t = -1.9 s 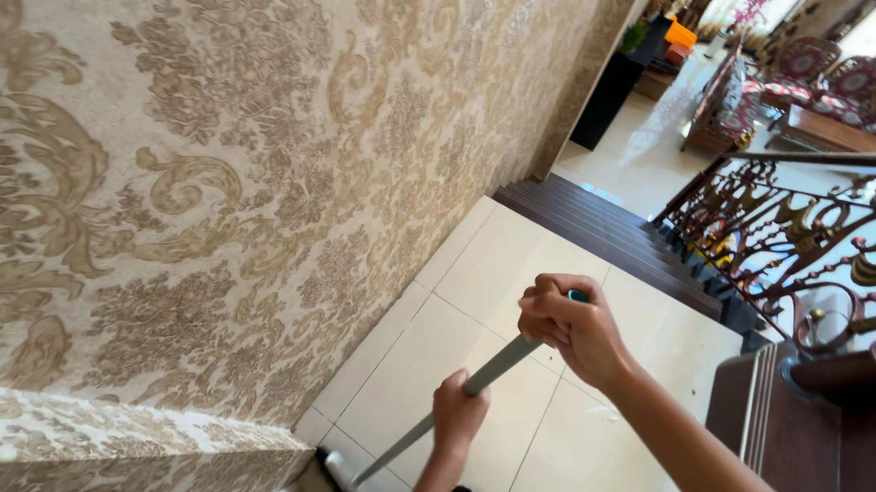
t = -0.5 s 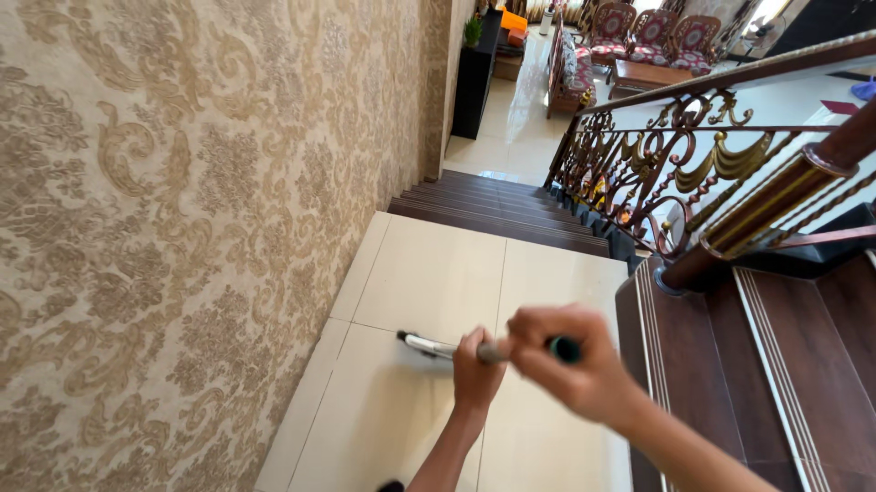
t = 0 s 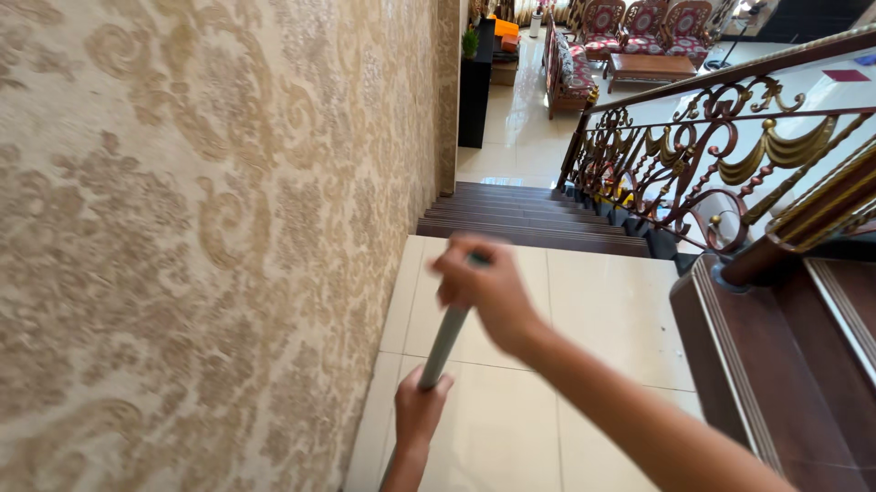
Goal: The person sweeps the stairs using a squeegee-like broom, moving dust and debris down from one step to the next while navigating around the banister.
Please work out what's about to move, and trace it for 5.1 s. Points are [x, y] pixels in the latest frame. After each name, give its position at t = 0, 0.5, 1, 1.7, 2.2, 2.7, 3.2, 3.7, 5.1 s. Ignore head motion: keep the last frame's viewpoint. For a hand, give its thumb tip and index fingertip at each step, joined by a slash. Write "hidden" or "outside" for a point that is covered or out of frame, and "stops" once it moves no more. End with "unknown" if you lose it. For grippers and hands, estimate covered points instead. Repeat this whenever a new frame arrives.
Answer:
grey-handled broom with black bristles: [437, 364] [374, 344] [488, 352] [644, 377] [725, 471] [871, 438] [754, 461] [758, 378] outside
left hand: [455, 371]/[445, 383] [420, 326]/[420, 329] [520, 346]/[502, 359] [635, 362]/[619, 366] [710, 469]/[686, 467] [815, 455]/[791, 446] outside/[710, 487] [739, 407]/[720, 401] outside
right hand: [444, 256]/[458, 276] [356, 343]/[384, 352] [523, 201]/[560, 231] [853, 333]/[863, 380] [852, 390]/outside outside outside outside outside

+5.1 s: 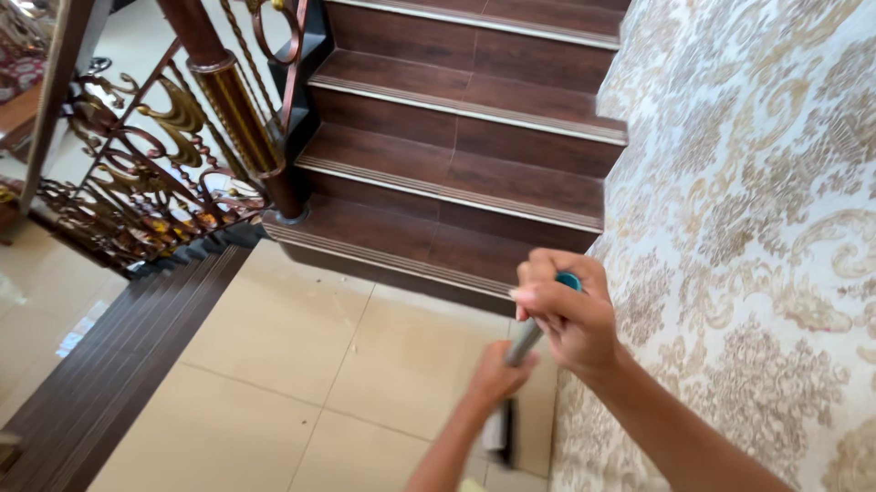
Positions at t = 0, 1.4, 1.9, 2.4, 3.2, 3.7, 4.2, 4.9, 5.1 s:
grey-handled broom with black bristles: [515, 355] [448, 294] [584, 252] [465, 273] [522, 210] [446, 171] [542, 182] [423, 182] [435, 169]
left hand: [535, 357]/[523, 365] [457, 303]/[450, 307] [599, 264]/[588, 274] [476, 288]/[471, 285] [531, 237]/[530, 241] [446, 198]/[445, 200] [565, 215]/[552, 225] [429, 212]/[430, 212] [444, 201]/[446, 201]
right hand: [522, 289]/[550, 308] [538, 250]/[556, 267] [646, 102]/[654, 129] [561, 242]/[573, 260] [569, 143]/[584, 154] [544, 122]/[553, 140] [539, 87]/[543, 92] [468, 133]/[484, 143] [508, 104]/[506, 122]

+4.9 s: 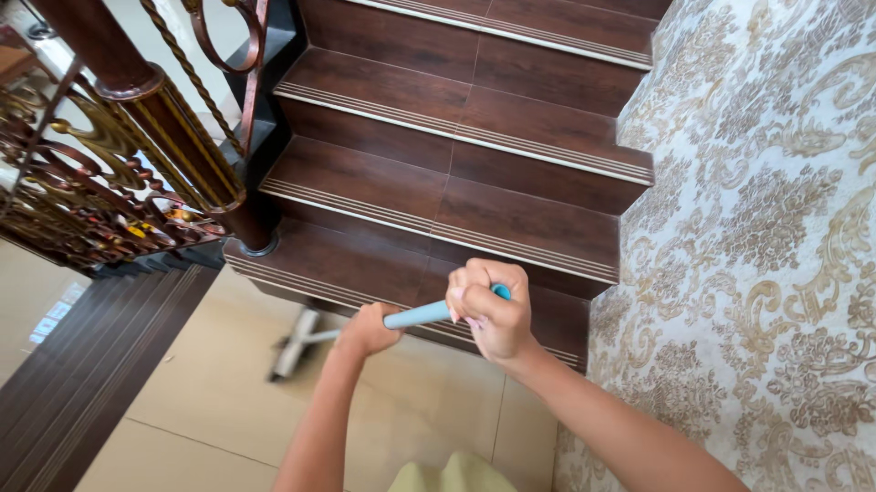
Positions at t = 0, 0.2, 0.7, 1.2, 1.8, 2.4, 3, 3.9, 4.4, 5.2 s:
grey-handled broom with black bristles: [391, 321] [410, 324] [587, 421] [416, 349] [596, 352] [469, 356] [581, 339] [409, 337] [577, 360] [360, 367]
left hand: [405, 328]/[406, 324] [427, 329]/[428, 323] [598, 364]/[585, 364] [429, 347]/[425, 349] [619, 359]/[596, 362] [471, 361]/[469, 360] [592, 344]/[569, 354] [417, 340]/[412, 340] [603, 364]/[576, 376] [381, 367]/[375, 372]
right hand: [466, 297]/[495, 311] [550, 279]/[546, 309] [541, 318]/[580, 338] [478, 332]/[505, 336] [613, 246]/[629, 264] [550, 346]/[588, 350] [733, 215]/[790, 253] [487, 326]/[515, 338] [578, 277]/[624, 299] [408, 335]/[447, 349]

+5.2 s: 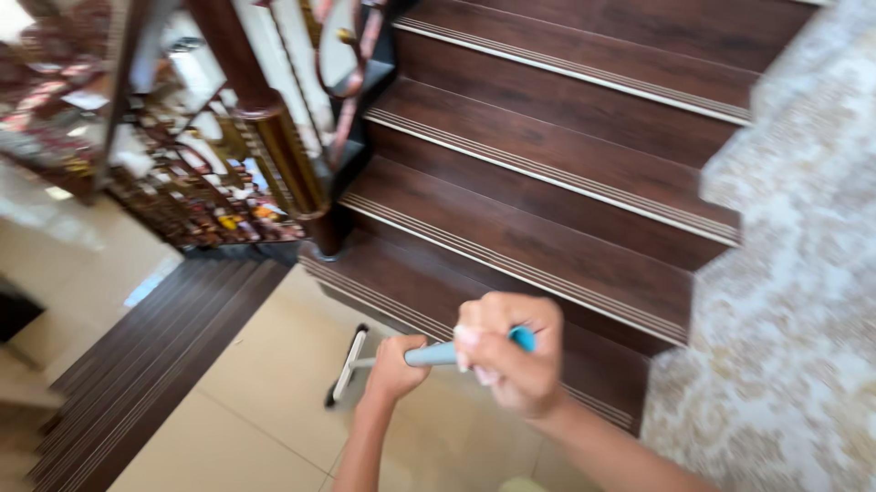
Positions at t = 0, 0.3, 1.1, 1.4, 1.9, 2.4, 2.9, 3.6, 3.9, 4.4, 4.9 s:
grey-handled broom with black bristles: [413, 357] [328, 480] outside outside outside outside outside outside outside outside outside
left hand: [430, 361]/[422, 365] [380, 435]/[361, 464] outside outside outside outside outside outside outside outside outside
right hand: [472, 339]/[506, 362] [324, 348]/[384, 354] outside outside outside outside outside outside outside unknown

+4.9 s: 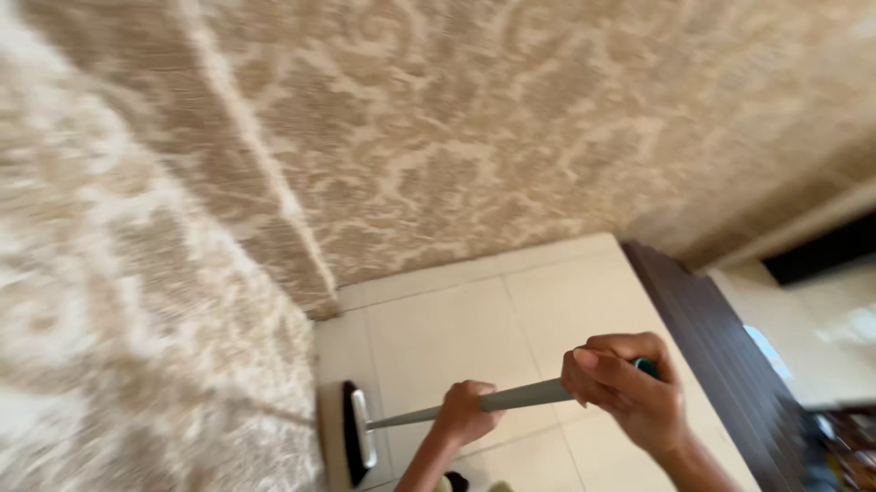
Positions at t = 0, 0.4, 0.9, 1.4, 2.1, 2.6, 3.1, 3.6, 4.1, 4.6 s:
grey-handled broom with black bristles: [487, 402] [607, 379] [548, 339] [460, 266] [534, 172] [501, 211] [561, 130] [444, 176] [504, 127] [450, 144]
left hand: [501, 406]/[488, 419] [627, 385]/[602, 393] [558, 351]/[545, 364] [469, 286]/[466, 293] [541, 207]/[529, 204] [501, 239]/[499, 241] [575, 170]/[569, 173] [451, 212]/[449, 209] [510, 161]/[505, 167] [457, 179]/[460, 181]
right hand: [603, 355]/[637, 400] [628, 398]/[641, 404] [737, 250]/[756, 300] [523, 187]/[545, 214] [658, 37]/[657, 73] [577, 142]/[583, 150] [602, 52]/[600, 51] [515, 82]/[524, 102] [545, 62]/[561, 76] [510, 43]/[524, 58]

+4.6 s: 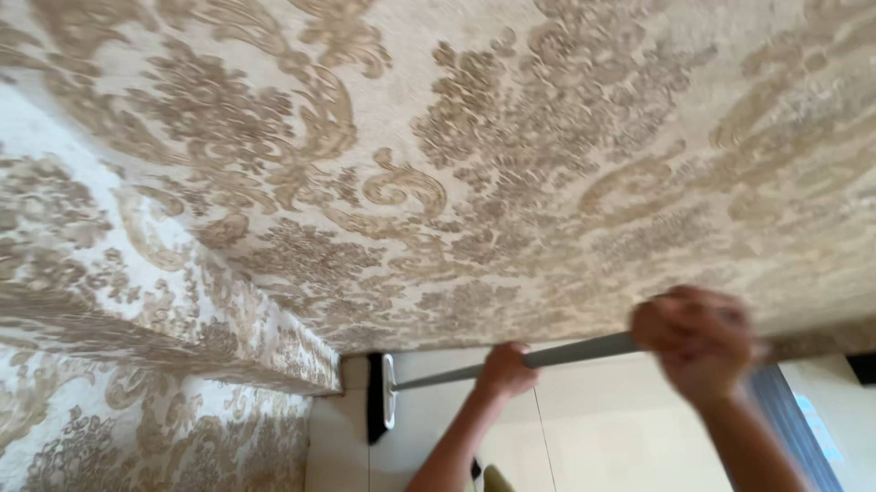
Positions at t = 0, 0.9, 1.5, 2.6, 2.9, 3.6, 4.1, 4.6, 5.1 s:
grey-handled broom with black bristles: [531, 359] [494, 348] [528, 363] [624, 478] outside outside outside outside outside
left hand: [529, 373]/[533, 372] [500, 353]/[499, 344] [526, 369]/[531, 363] [612, 481]/[600, 487] outside outside outside outside outside
right hand: [702, 311]/[720, 343] [619, 281]/[649, 311] [676, 322]/[701, 363] outside outside outside outside outside outside

